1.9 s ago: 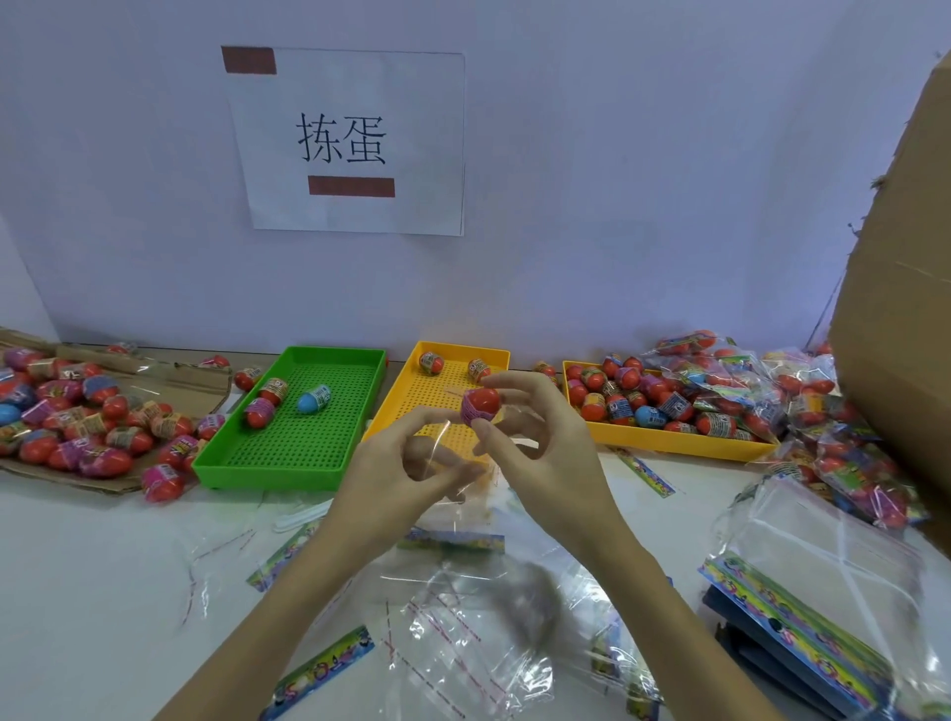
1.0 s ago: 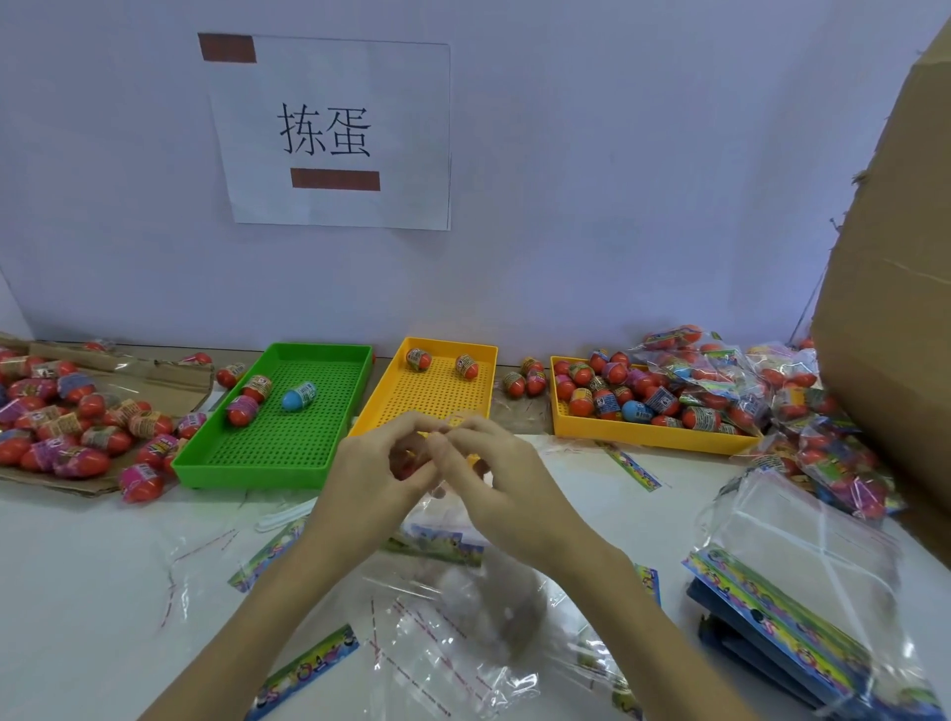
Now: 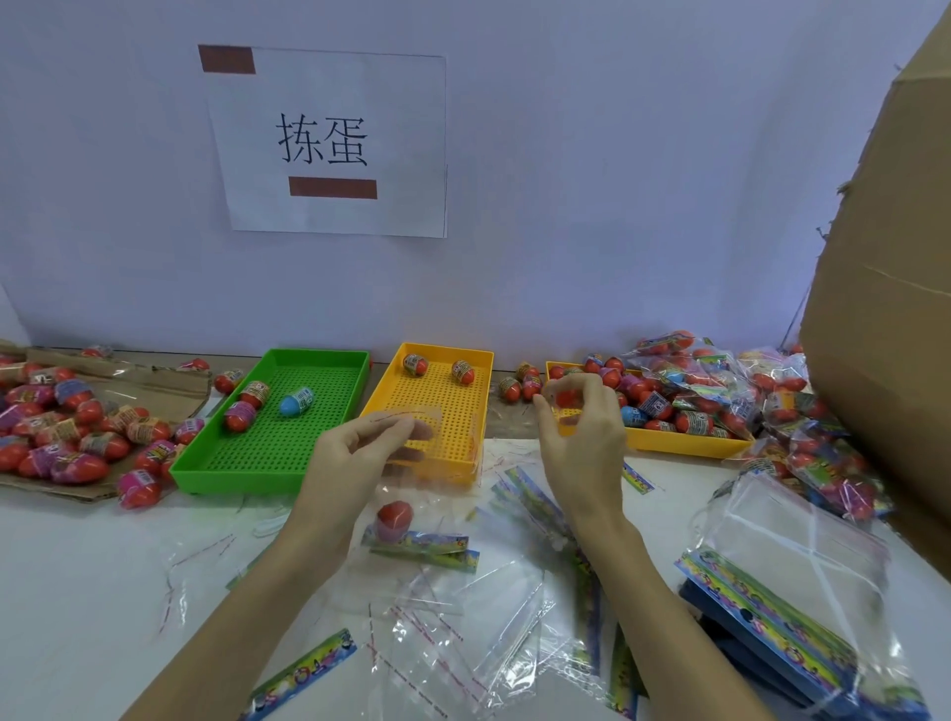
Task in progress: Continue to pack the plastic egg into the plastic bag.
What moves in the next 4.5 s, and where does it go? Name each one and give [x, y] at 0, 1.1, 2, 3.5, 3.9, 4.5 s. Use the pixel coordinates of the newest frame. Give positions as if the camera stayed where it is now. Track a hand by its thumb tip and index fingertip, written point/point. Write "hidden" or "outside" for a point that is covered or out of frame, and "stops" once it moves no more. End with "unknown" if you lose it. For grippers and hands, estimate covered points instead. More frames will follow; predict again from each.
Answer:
red and purple plastic egg: [392, 520] [387, 521] [432, 478] [429, 456] [433, 456] [431, 463]
red plastic egg: [566, 397] [420, 451] [463, 454] [468, 459] [466, 466] [470, 475]
clear plastic bag with colorful header: [413, 483] [405, 483] [438, 472] [449, 466] [443, 470] [448, 482]
left hand: [408, 423]/[427, 432] [402, 403]/[433, 420] [464, 505]/[464, 444] [451, 473]/[454, 430] [447, 484]/[452, 434] [442, 484]/[452, 439]
right hand: [540, 394]/[552, 388] [419, 454]/[400, 426] [474, 418]/[476, 428] [471, 451]/[482, 449] [479, 445]/[480, 444] [483, 464]/[489, 460]

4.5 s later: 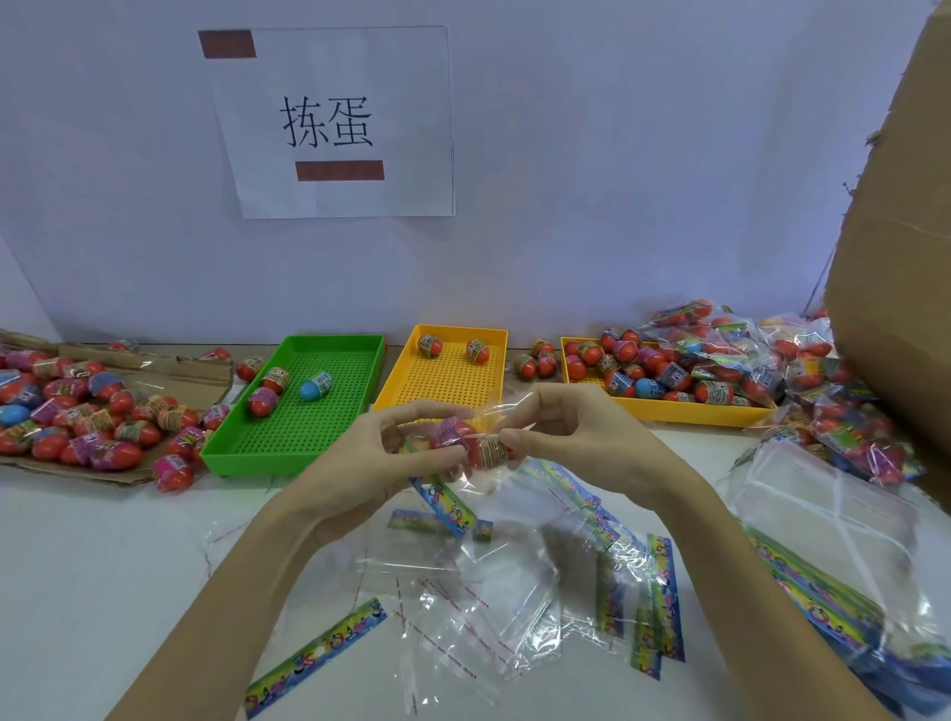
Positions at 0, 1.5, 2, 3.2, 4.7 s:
red and purple plastic egg: [450, 439] [431, 462] [434, 457] [433, 452] hidden
red plastic egg: [489, 449] [453, 496] [457, 484] [455, 471] [449, 484]
red egg with blue wrapper: hidden hidden [616, 383] [460, 410] [430, 434]
blue plastic egg: [649, 388] [649, 388] [649, 388] [649, 388] [593, 364]
clear plastic bag with colorful header: [468, 456] [456, 471] [459, 463] [450, 455] [446, 465]
left hand: [462, 458]/[470, 415] [488, 487]/[481, 424] [492, 478]/[480, 416] [482, 443]/[467, 411] [472, 436]/[451, 444]
right hand: [502, 437]/[507, 434] [535, 371]/[520, 383] [602, 385]/[601, 384] [476, 390]/[485, 384] [575, 370]/[581, 361]

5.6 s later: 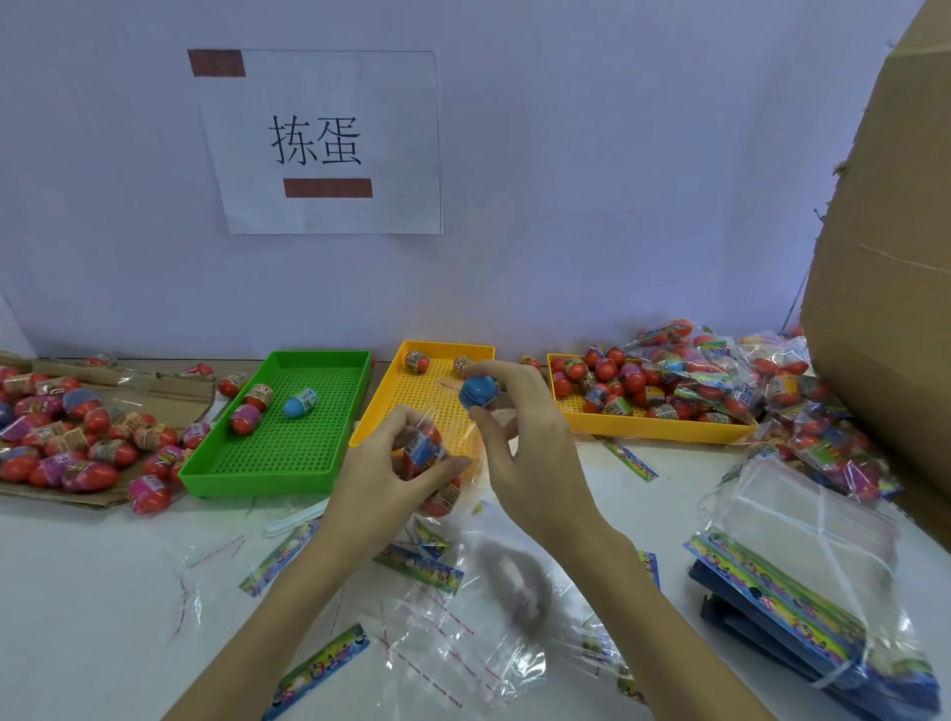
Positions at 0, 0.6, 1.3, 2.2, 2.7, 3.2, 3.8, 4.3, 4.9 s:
red and purple plastic egg: hidden hidden hidden hidden hidden [435, 481] [435, 494] [435, 504] [435, 530]
red plastic egg: [438, 498] [438, 495] [436, 500] [436, 498] [445, 508] [464, 483] [451, 503] [463, 524] [467, 541]
red egg with blue wrapper: [421, 449] [414, 448] [424, 456] [417, 451] [423, 450] [446, 444] [437, 448] [443, 464] [435, 493]
blue plastic egg: [478, 392] [470, 396] [474, 417] [470, 439] [467, 457] [482, 444] [472, 452] [474, 483] [472, 501]
clear plastic bag with colorful header: [431, 476] [434, 475] [439, 478] [441, 478] [441, 489] [454, 480] [446, 489] [451, 506] [453, 521]
left hand: [470, 457]/[437, 442] [466, 447]/[426, 451] [473, 468]/[422, 454] [458, 449]/[417, 454] [453, 435]/[440, 460] [486, 488]/[474, 441] [468, 459]/[467, 444] [450, 432]/[464, 441] [444, 435]/[443, 433]
right hand: [476, 408]/[468, 374] [471, 411]/[464, 372] [469, 432]/[474, 386] [467, 454]/[457, 414] [465, 456]/[468, 431] [480, 438]/[493, 429] [483, 425]/[480, 434] [473, 435]/[471, 444] [462, 417]/[458, 407]

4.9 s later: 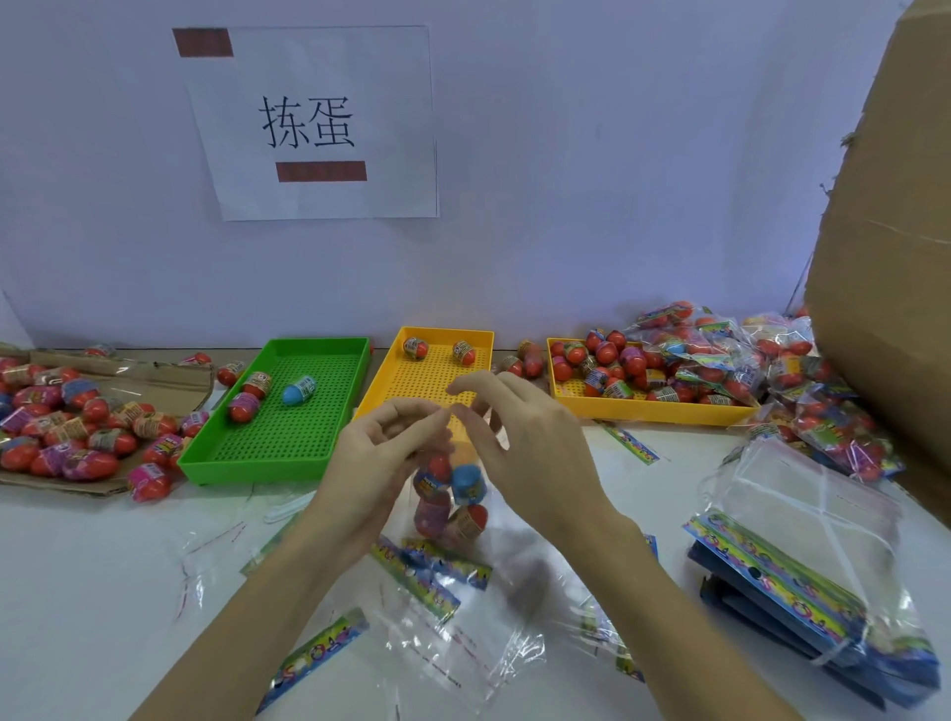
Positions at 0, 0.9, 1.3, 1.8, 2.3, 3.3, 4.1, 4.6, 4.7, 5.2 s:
red and purple plastic egg: [432, 514] [435, 512] [431, 519] [416, 489] [394, 467] [445, 480] stops
red plastic egg: [465, 525] [464, 533] [462, 536] [450, 494] [426, 467] [475, 477] [477, 479] stops
red egg with blue wrapper: [432, 477] [443, 471] [439, 479] [415, 450] [396, 434] [438, 442] stops
blue plastic egg: [468, 485] [476, 492] [471, 494] [447, 455] [425, 433] [468, 440] stops
clear plastic bag with colorful header: [450, 505] [453, 508] [450, 510] [433, 476] [411, 454] [458, 464] [458, 466] stops
thin adhesive backing strip: hidden hidden [456, 424] [521, 386] [523, 419] hidden hidden hidden hidden hidden
left hand: [441, 420]/[441, 418] [447, 429]/[449, 410] [446, 428]/[446, 414] [397, 405]/[402, 395] [371, 392]/[375, 377] [419, 418]/[415, 390] [408, 424]/[411, 408] [402, 431]/[413, 413] [399, 433]/[411, 417] [409, 421]/[411, 419]
right hand: [459, 402]/[454, 391] [467, 411]/[465, 402] [463, 410]/[469, 410] [558, 369]/[560, 374] [541, 396]/[544, 405] [484, 410]/[480, 411] [500, 410]/[491, 401] [508, 418]/[492, 408] [510, 421]/[490, 411] [536, 420]/[487, 422]

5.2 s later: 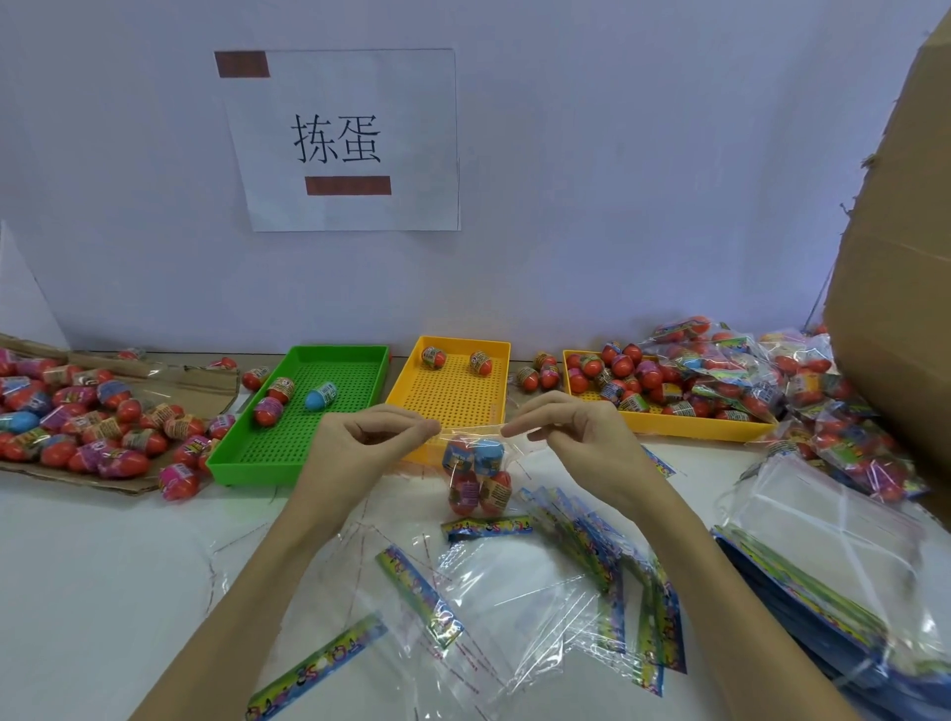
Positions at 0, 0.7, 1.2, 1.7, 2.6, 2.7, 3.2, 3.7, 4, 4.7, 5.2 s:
red and purple plastic egg: [465, 494] [461, 483] [473, 477] [489, 469] [506, 475] [497, 466] [505, 414] [504, 410] [502, 420] [484, 415] [484, 421]
red plastic egg: [495, 494] [491, 484] [496, 453] [487, 438] [499, 444] [488, 435] [484, 390] [483, 390] [481, 401] [475, 384] [487, 418]
red egg with blue wrapper: [459, 456] [457, 446] [443, 456] [448, 476] [471, 495] [461, 486] [478, 443] [477, 443] [474, 453] [447, 429] [459, 409]
blue plastic egg: [489, 456] [485, 448] [460, 432] [452, 448] [465, 463] [455, 456] [465, 420] [465, 417] [459, 432] [439, 399] [447, 430]
clear plastic bag with colorful header: [477, 480] [475, 473] [476, 455] [477, 454] [489, 463] [480, 454] [487, 407] [486, 404] [481, 414] [466, 398] [479, 418]
left hand: [430, 429]/[432, 426] [437, 432]/[435, 414] [445, 411]/[448, 415] [445, 421]/[443, 428] [452, 428]/[451, 433] [439, 420]/[441, 425] [429, 406]/[442, 409] [483, 473]/[468, 444] [482, 493]/[477, 473] [469, 448]/[473, 453] [448, 396]/[475, 433]
right hand: [553, 431]/[506, 432] [512, 433]/[516, 401] [501, 402]/[495, 380] [504, 410]/[514, 452] [520, 395]/[516, 435] [524, 391]/[521, 433] [530, 396]/[525, 403] [528, 387]/[527, 394] [523, 392]/[526, 393] [517, 404]/[521, 396] [491, 422]/[486, 404]

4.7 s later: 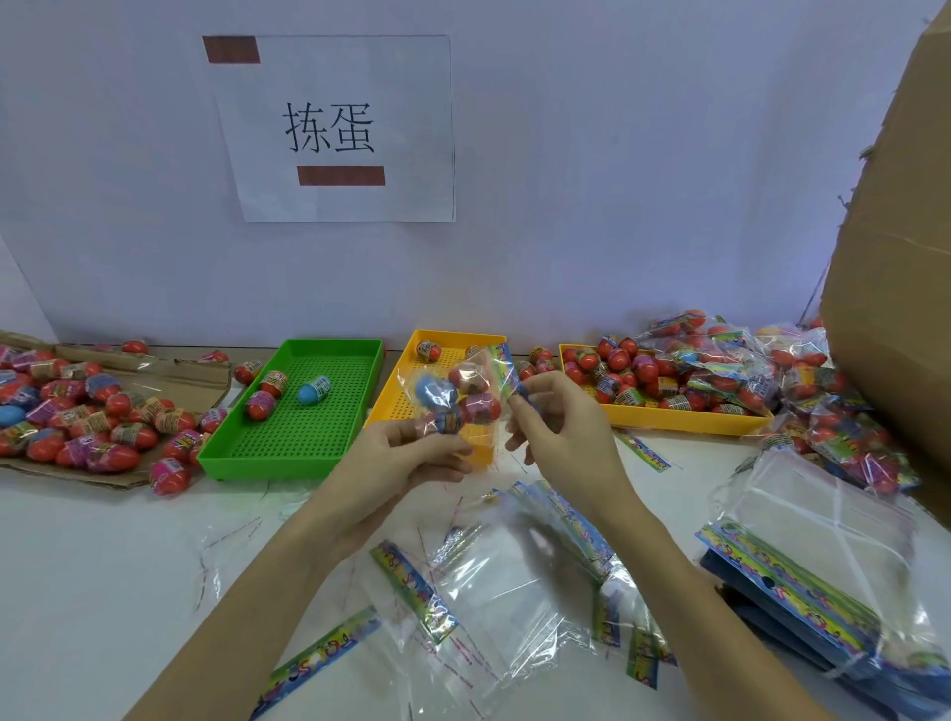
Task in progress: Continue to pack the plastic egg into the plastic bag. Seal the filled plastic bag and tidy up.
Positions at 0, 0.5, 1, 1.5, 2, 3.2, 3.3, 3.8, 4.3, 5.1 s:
red and purple plastic egg: [478, 409] [479, 415] [480, 421] [466, 400] [485, 393] [694, 380] stops
red plastic egg: [470, 378] [481, 411] [495, 449] [486, 423] [512, 412] [664, 388] stops
red egg with blue wrapper: [441, 422] [453, 403] [445, 428] [431, 424] [457, 424] hidden hidden hidden hidden hidden
blue plastic egg: [434, 392] [442, 423] [450, 457] [454, 441] [482, 438] [655, 357] stops
clear plastic bag with colorful header: [461, 391] [474, 412] [473, 430] [464, 412] [491, 404] [684, 376] stops
clear plastic bag with colorful header: hidden hidden hidden hidden [513, 548] [513, 522] [515, 519] [492, 443] [478, 442] [475, 438]
left hand: [463, 442]/[468, 447] [442, 389]/[469, 426] [441, 401]/[448, 399] [425, 402]/[438, 412] [484, 485]/[467, 413] [517, 553]/[530, 525] [515, 530]/[521, 518] [418, 387]/[470, 419] [456, 413]/[446, 438] [447, 409]/[449, 424]
right hand: [512, 397]/[516, 390] [486, 416]/[481, 397] [492, 389]/[491, 383] [508, 393]/[506, 419] [548, 375]/[543, 408] [538, 411]/[519, 411] [535, 410]/[515, 413] [509, 404]/[502, 398] [509, 394]/[500, 370] [502, 410]/[499, 367]

